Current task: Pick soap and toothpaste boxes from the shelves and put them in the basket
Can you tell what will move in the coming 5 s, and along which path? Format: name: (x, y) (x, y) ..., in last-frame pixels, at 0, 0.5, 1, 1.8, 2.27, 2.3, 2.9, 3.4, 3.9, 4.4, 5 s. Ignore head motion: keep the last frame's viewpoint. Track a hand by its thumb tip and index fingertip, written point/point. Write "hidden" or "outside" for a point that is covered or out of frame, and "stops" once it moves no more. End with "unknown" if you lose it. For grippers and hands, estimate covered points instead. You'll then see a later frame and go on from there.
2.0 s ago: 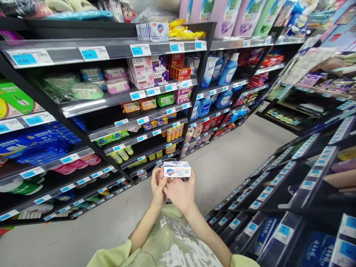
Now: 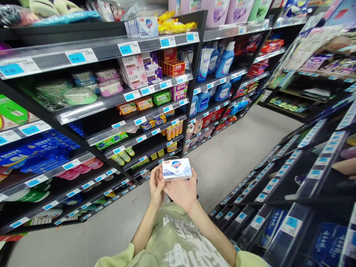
white and blue soap box: (177, 169) (182, 168) (184, 169) (172, 176) (164, 188) (164, 188) (174, 179) (178, 179) stops
left hand: (164, 178)/(160, 166) (158, 243)/outside (182, 191)/(178, 179) (164, 181)/(167, 173) (163, 175)/(170, 182) (163, 175)/(171, 181) (153, 180)/(172, 182) (163, 179)/(175, 182) (166, 178)/(173, 181) (166, 177)/(171, 185) (165, 177)/(169, 185)
right hand: (188, 166)/(169, 163) (193, 168)/(174, 162) (193, 168)/(180, 162) (184, 173)/(187, 163) (163, 209)/(170, 165) (162, 206)/(169, 165) (163, 188)/(187, 165) (164, 187)/(192, 164) (165, 185)/(200, 166) (167, 187)/(194, 168) (167, 185)/(193, 166)

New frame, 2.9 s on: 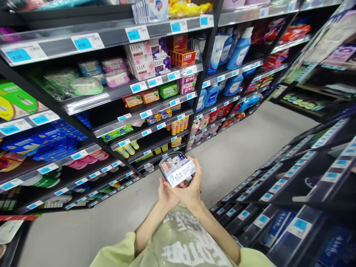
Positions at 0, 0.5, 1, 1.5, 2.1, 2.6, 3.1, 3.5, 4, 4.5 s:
left hand: (160, 173)/(179, 176) (169, 172)/(182, 176) (172, 172)/(179, 174) (172, 171)/(177, 178) (171, 170)/(175, 178) (171, 171)/(175, 180) (171, 171)/(175, 184) (171, 170)/(174, 182) (171, 170)/(176, 174) (170, 170)/(175, 176)
right hand: (169, 181)/(196, 159) (170, 180)/(202, 159) (172, 178)/(210, 162) (174, 180)/(203, 163) (174, 178)/(203, 161) stops

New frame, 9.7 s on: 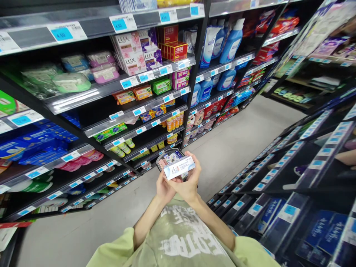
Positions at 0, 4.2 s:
white and blue soap box: (179, 168) (182, 175)
left hand: (165, 167)/(169, 175) (171, 172)/(181, 174)
right hand: (167, 175)/(191, 155) (183, 178)/(174, 154)

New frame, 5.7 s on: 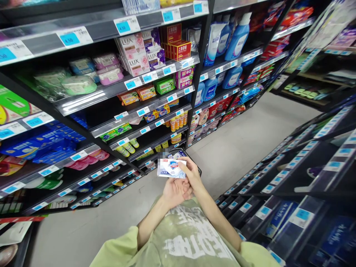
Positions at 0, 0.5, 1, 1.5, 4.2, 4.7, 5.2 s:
white and blue soap box: (172, 168) (179, 163) (178, 162) (180, 162) outside outside hidden
left hand: (182, 173)/(185, 183) (180, 170)/(194, 178) (180, 169)/(190, 176) (172, 158)/(173, 152) (147, 4)/outside (180, 46)/(186, 37) (176, 186)/(174, 186)

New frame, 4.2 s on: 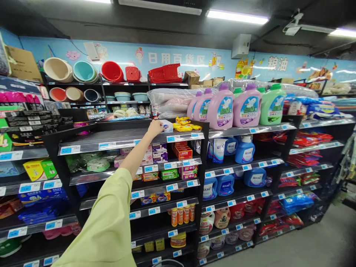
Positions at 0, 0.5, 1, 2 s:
left hand: (165, 131)/(162, 126) (169, 167)/(175, 163) outside outside

